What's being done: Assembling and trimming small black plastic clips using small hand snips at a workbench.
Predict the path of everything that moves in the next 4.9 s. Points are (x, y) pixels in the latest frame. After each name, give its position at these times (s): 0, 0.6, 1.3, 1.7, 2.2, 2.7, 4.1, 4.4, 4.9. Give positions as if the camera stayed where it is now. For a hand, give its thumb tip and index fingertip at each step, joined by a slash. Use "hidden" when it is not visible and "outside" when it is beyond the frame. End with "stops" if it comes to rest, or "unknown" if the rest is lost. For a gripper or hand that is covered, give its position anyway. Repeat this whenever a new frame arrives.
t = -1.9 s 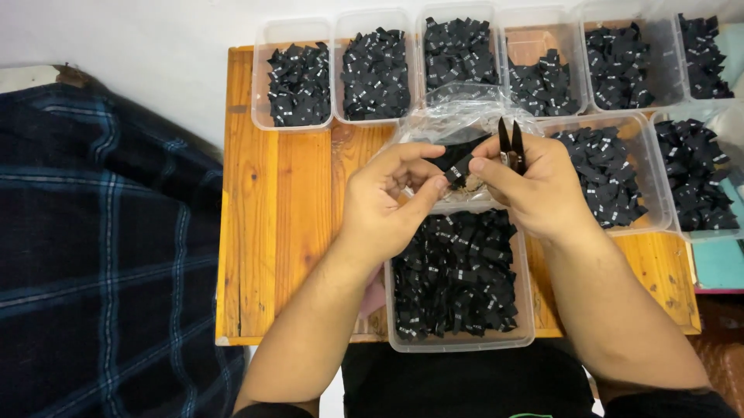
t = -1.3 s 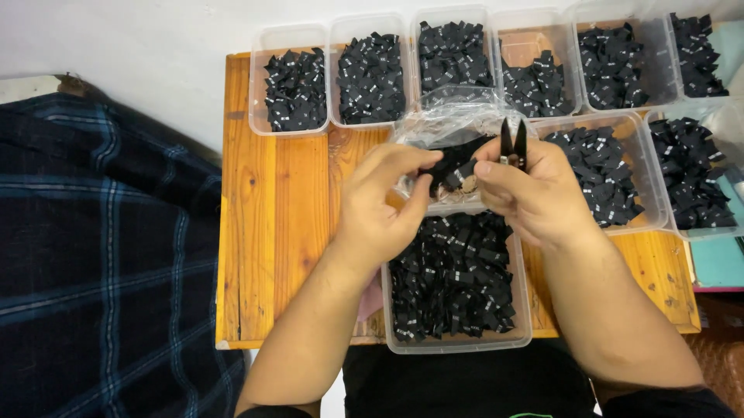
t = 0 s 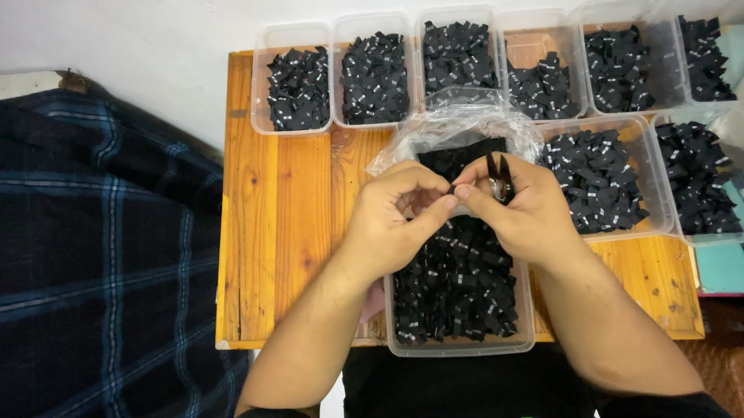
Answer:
small black thread snips: (500, 182) (542, 147) (531, 164) stops
small black tag with white print: (452, 190) (445, 162) (477, 169) (478, 165) (476, 171) (475, 173) (475, 174) (479, 171) (459, 172)
left hand: (453, 198)/(451, 186) (444, 165)/(443, 153) (475, 178)/(470, 152) (465, 170)/(461, 148) (464, 175)/(467, 169) (452, 159)/(454, 144) (452, 161)/(466, 150) (463, 176)/(466, 167) (457, 158)/(461, 167)
right hand: (462, 189)/(462, 182) (516, 142)/(517, 125) (491, 168)/(493, 162) (497, 166)/(498, 160) (491, 169)/(492, 161) (494, 172)/(493, 164) (492, 174)/(490, 168) (494, 170)/(491, 166) (494, 163)/(496, 140)

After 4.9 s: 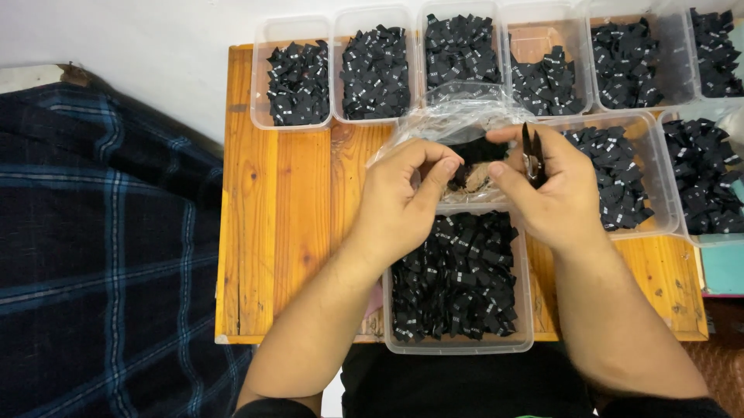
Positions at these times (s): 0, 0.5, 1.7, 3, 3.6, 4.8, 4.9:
small black thread snips: (532, 158) (515, 175) hidden (473, 179) stops
left hand: (455, 156)/(460, 165) (462, 158)/(466, 167) (447, 163)/(455, 150) (458, 167)/(463, 165) (459, 169)/(464, 169) (456, 170)/(464, 174) (459, 173)/(464, 177)
right hand: (494, 161)/(497, 137) (475, 178)/(474, 172) (501, 166)/(469, 171) (481, 176)/(468, 188) (483, 175)/(472, 195) stops

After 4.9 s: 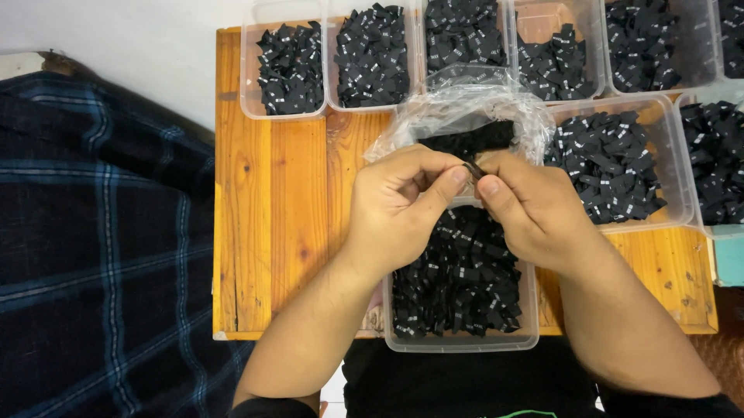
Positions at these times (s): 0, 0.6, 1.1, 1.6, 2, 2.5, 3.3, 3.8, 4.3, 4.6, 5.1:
right hand: (491, 166)/(478, 191) (485, 175)/(470, 189) (489, 173)/(470, 189) (481, 178)/(469, 191) (480, 178)/(470, 194) (481, 176)/(465, 190) (489, 169)/(470, 185) (483, 176)/(470, 188) stops

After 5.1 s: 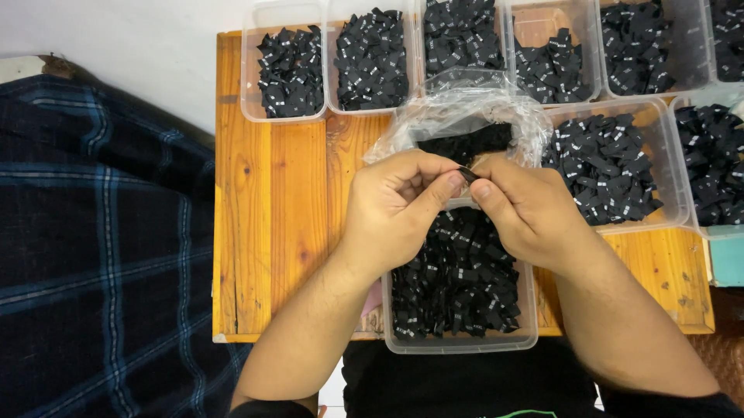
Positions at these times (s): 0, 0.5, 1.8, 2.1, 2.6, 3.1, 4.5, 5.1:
left hand: (456, 169)/(460, 167) (454, 171)/(459, 169) (461, 177)/(465, 179) (463, 177)/(465, 182) (462, 178)/(465, 180) (463, 178)/(465, 183) (460, 182)/(465, 184) (459, 184)/(464, 189)

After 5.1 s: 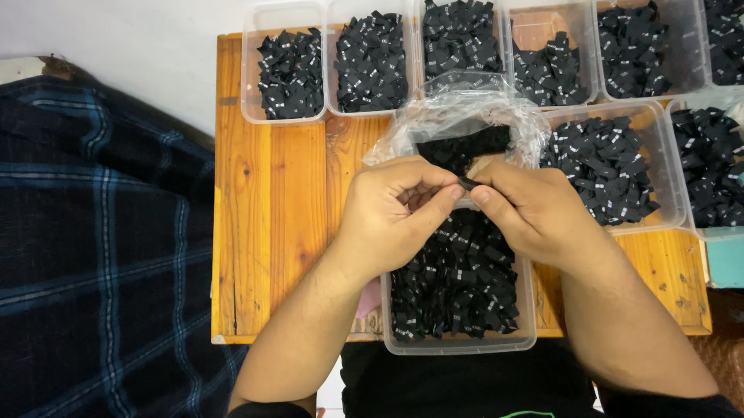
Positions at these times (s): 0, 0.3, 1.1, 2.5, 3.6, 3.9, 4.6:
small black thread snips: (470, 185) (469, 185) (469, 186) (493, 186) (523, 166) (517, 172) (468, 179)
small black tag with white print: (460, 182) (460, 183) (460, 184) (455, 166) (458, 175) (464, 182) (454, 169)
left hand: (458, 185)/(463, 189) (458, 187)/(463, 189) (457, 188)/(463, 190) (455, 170)/(451, 134) (448, 177)/(445, 169) (460, 187)/(456, 172) (440, 169)/(447, 160)
right hand: (478, 182)/(471, 195) (477, 183)/(471, 198) (477, 186)/(472, 201) (459, 190)/(457, 183) (484, 181)/(477, 164) (473, 183)/(474, 174) (471, 181)/(456, 188)

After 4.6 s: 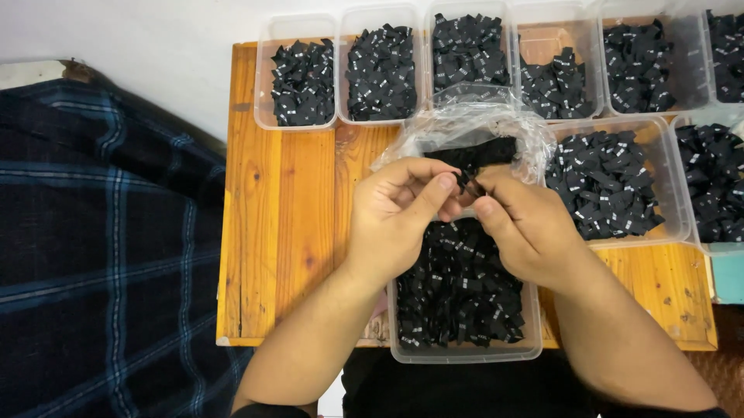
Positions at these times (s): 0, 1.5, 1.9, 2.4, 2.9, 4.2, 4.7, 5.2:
small black thread snips: (475, 188) (471, 188) (517, 174) (538, 161) (620, 104) (537, 173) stops
left hand: (448, 178)/(455, 169) (456, 184)/(462, 181) (456, 187)/(468, 171) (454, 181)/(470, 156) (464, 200)/(476, 198) (453, 228)/(452, 232) (432, 257)/(445, 266) (456, 248)/(455, 254)
right hand: (478, 191)/(463, 197) (479, 190)/(466, 205) (492, 183)/(484, 177) (505, 168)/(505, 164) (599, 101)/(603, 90) (516, 181)/(521, 157) (525, 171)/(520, 143) (515, 169)/(515, 145)

